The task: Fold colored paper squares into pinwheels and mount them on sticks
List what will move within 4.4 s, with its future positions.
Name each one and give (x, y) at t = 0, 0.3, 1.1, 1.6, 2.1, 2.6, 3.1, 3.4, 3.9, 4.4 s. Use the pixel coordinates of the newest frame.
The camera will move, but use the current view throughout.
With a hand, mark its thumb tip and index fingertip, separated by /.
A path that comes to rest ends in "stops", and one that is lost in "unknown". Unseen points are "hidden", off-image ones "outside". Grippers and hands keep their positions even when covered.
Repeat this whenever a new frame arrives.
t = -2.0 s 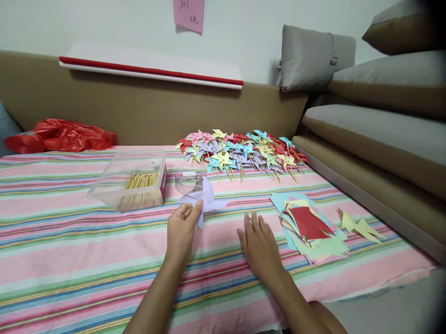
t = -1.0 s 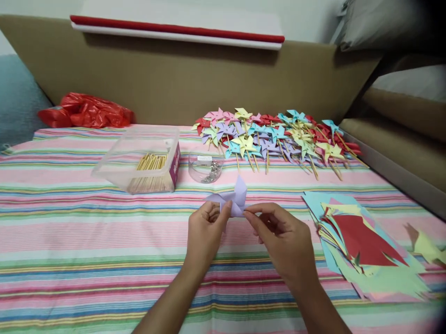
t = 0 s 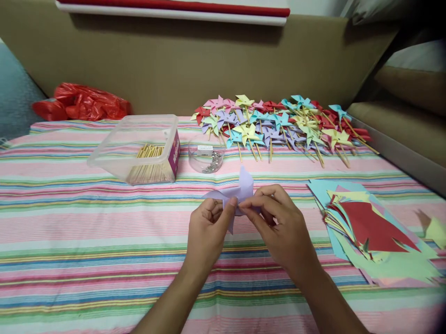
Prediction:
purple paper pinwheel: (236, 197) (239, 195) (250, 197) (248, 205) (253, 197) (273, 182) (272, 189) (262, 195) (284, 178) (337, 200)
wooden stick: hidden hidden hidden hidden hidden hidden hidden hidden (177, 172) (226, 202)
left hand: (238, 200)/(233, 214) (239, 204)/(238, 213) (242, 206)/(245, 208) (237, 210)/(241, 206) (228, 214)/(230, 200) (152, 143)/(147, 141) (154, 166)/(149, 163) (149, 148)/(143, 145) (181, 163)/(183, 187) (233, 206)/(237, 220)
right hand: (247, 206)/(241, 209) (245, 206)/(241, 208) (250, 203)/(262, 194) (248, 206)/(251, 212) (256, 196)/(253, 196) (277, 183)/(265, 181) (274, 195)/(264, 194) (262, 201)/(258, 194) (283, 184)/(274, 180) (329, 207)/(297, 191)

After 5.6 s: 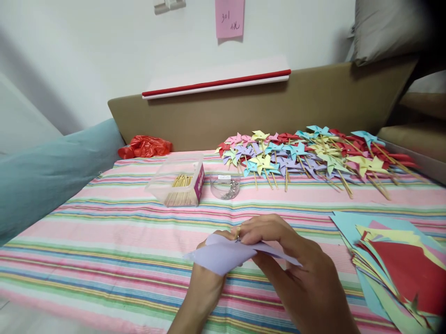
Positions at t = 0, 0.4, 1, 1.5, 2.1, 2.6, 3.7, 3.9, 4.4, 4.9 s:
purple paper pinwheel: (233, 253) (233, 257) (233, 259) (235, 261) (235, 259) (235, 261) (239, 246) (240, 245) (237, 261) (233, 266)
wooden stick: (236, 230) (236, 233) (236, 237) (235, 240) (234, 242) (236, 244) hidden hidden hidden (238, 251)
left hand: (236, 246)/(234, 241) (237, 249)/(234, 243) (233, 250)/(234, 245) (226, 256)/(230, 249) (224, 251)/(228, 249) (223, 254)/(229, 249) (229, 245)/(230, 254) (228, 244)/(228, 255) (227, 251)/(233, 248) (224, 251)/(230, 249)
right hand: (250, 244)/(244, 247) (250, 246)/(244, 249) (249, 248)/(244, 251) (247, 250)/(242, 254) (245, 251)/(238, 255) (246, 251)/(239, 257) (245, 250)/(233, 237) (245, 246)/(234, 237) (248, 254)/(235, 251) (246, 256)/(252, 221)

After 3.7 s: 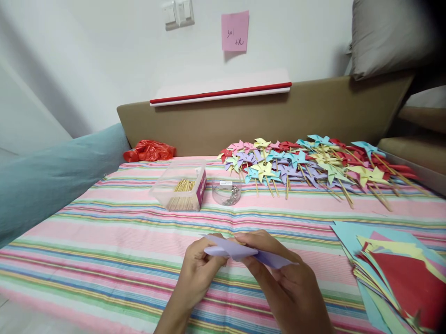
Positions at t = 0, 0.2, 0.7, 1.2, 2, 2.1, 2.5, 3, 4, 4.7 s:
purple paper pinwheel: (240, 251) (241, 250) (238, 266) (235, 271) (214, 205) (218, 205) (210, 204) (228, 198) (325, 159) (325, 159)
wooden stick: hidden hidden hidden (239, 257) (221, 242) (225, 242) (219, 238) (236, 226) hidden hidden
left hand: (230, 250)/(231, 259) (229, 249)/(229, 261) (228, 257)/(234, 254) (225, 256)/(231, 254) (221, 225)/(222, 222) (222, 226)/(224, 223) (218, 226)/(219, 220) (231, 228)/(238, 224) (265, 256)/(263, 273) (269, 265)/(264, 282)
right hand: (246, 255)/(235, 242) (246, 252)/(236, 242) (249, 260)/(236, 256) (247, 262)/(254, 227) (247, 237)/(253, 263) (236, 247)/(242, 269) (228, 260)/(233, 282) (246, 251)/(245, 266) (342, 191)/(348, 189) (380, 281)/(379, 265)

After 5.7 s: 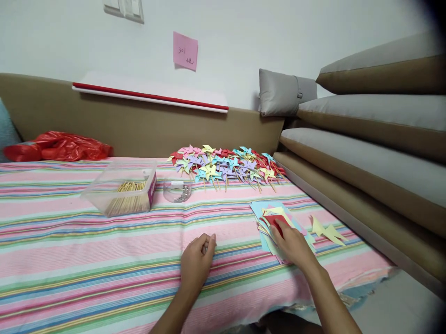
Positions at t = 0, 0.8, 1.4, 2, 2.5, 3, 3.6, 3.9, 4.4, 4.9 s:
red paper square: (279, 225) (279, 225) (279, 225) (276, 225) (276, 223) (287, 217) (208, 207) (193, 221) (186, 216) (175, 210)
left hand: (214, 236)/(211, 252) (214, 238)/(211, 253) (242, 266)/(236, 276) (244, 270)/(237, 279) (243, 270)/(236, 278) (243, 270)/(236, 279) (184, 213)/(198, 211) (197, 221)/(198, 218) (189, 216)/(189, 213) (177, 214)/(179, 211)
right hand: (275, 225)/(273, 224) (268, 231)/(269, 223) (276, 229)/(273, 223) (271, 227)/(273, 223) (276, 224)/(273, 222) (292, 217)/(289, 215) (222, 196)/(221, 193) (203, 212)/(200, 215) (200, 213)/(201, 210) (197, 232)/(189, 221)

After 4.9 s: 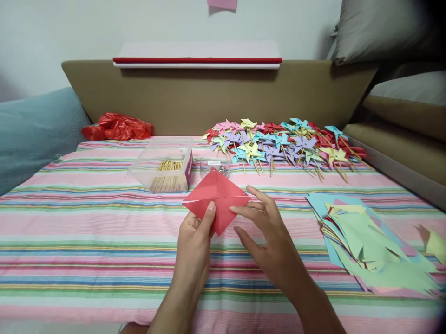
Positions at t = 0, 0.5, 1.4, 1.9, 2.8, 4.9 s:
red paper square: (217, 199) (227, 201) (237, 206) (240, 208) (254, 207) (229, 205)
left hand: (217, 201)/(218, 196) (228, 208)/(230, 203) (242, 217)/(240, 216) (243, 220)/(239, 215) (253, 223)/(253, 216) (231, 206)/(230, 214)
right hand: (241, 225)/(231, 210) (245, 218)/(241, 216) (245, 216)/(246, 214) (246, 216)/(252, 198) (255, 204)/(246, 203) (257, 244)/(239, 231)

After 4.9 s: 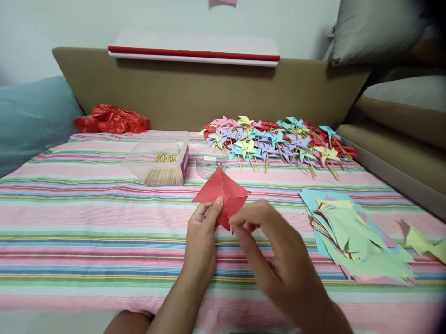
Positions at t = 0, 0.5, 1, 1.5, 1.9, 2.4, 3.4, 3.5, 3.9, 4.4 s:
red paper square: (223, 197) (224, 198) (234, 199) (236, 200) (230, 200) (228, 199) (236, 186) (238, 187) (233, 183) (237, 186)
left hand: (224, 198)/(223, 205) (225, 199)/(225, 205) (234, 203)/(234, 207) (235, 205)/(235, 205) (232, 203)/(230, 210) (231, 202)/(227, 210) (238, 186)/(235, 197) (239, 188)/(237, 198) (227, 189)/(224, 186) (232, 186)/(234, 187)
right hand: (248, 232)/(231, 220) (243, 215)/(236, 215) (244, 208)/(243, 213) (243, 207)/(246, 213) (237, 213)/(242, 214) (238, 214)/(247, 205) (235, 186)/(230, 192) (236, 188)/(233, 196) (234, 187)/(234, 195) (235, 187)/(233, 190)

